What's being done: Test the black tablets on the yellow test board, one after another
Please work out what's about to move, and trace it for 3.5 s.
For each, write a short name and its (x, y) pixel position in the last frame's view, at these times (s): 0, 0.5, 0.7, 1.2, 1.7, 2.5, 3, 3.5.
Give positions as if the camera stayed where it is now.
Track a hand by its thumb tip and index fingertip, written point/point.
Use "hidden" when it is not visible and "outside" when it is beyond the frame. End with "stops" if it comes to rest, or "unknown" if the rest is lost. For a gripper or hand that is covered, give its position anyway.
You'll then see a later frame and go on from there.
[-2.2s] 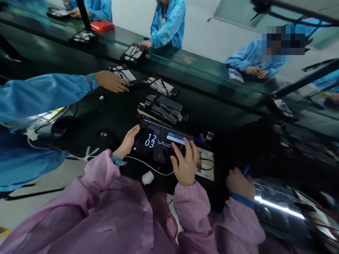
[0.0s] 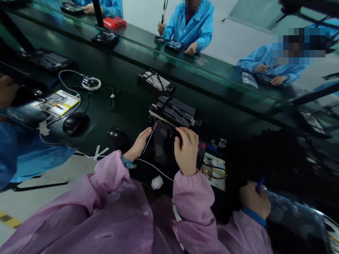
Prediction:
left hand: (152, 129)/(155, 129) (152, 131)/(152, 130) (150, 132)/(150, 130) (151, 130)/(153, 130) (152, 130)/(153, 130) (149, 128)/(154, 132) (152, 131)/(150, 130) (156, 135)/(153, 132)
right hand: (179, 138)/(176, 130) (214, 145)/(211, 139) (216, 158)/(209, 154) (195, 178)/(195, 174) (201, 153)/(199, 147) (186, 165)/(182, 164) unknown

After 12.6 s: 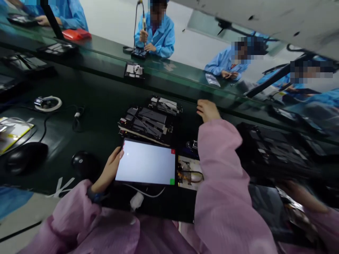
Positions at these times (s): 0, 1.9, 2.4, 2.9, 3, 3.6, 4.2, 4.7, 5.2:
right hand: (201, 98)/(198, 98) (157, 186)/(160, 171) (147, 171)/(141, 166) (174, 191)/(176, 182) (177, 192)/(178, 184) (164, 189)/(164, 182) (152, 192)/(151, 183) (148, 195)/(149, 181) (155, 192)/(155, 182)

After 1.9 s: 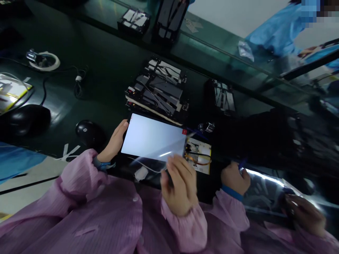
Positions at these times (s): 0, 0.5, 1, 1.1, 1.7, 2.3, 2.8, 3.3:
right hand: (169, 167)/(176, 152) (156, 150)/(150, 144) (182, 171)/(185, 164) (185, 173)/(188, 166) (172, 169)/(172, 162) (159, 170)/(159, 162) (156, 172)/(158, 160) (163, 171)/(164, 161)

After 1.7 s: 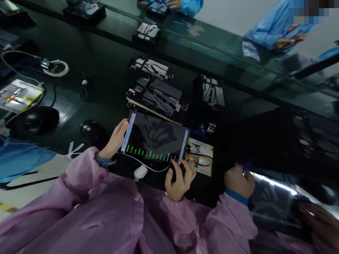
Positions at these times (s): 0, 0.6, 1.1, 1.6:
right hand: (171, 168)/(171, 161) (158, 169)/(158, 160) (154, 170)/(157, 158) (161, 169)/(163, 160)

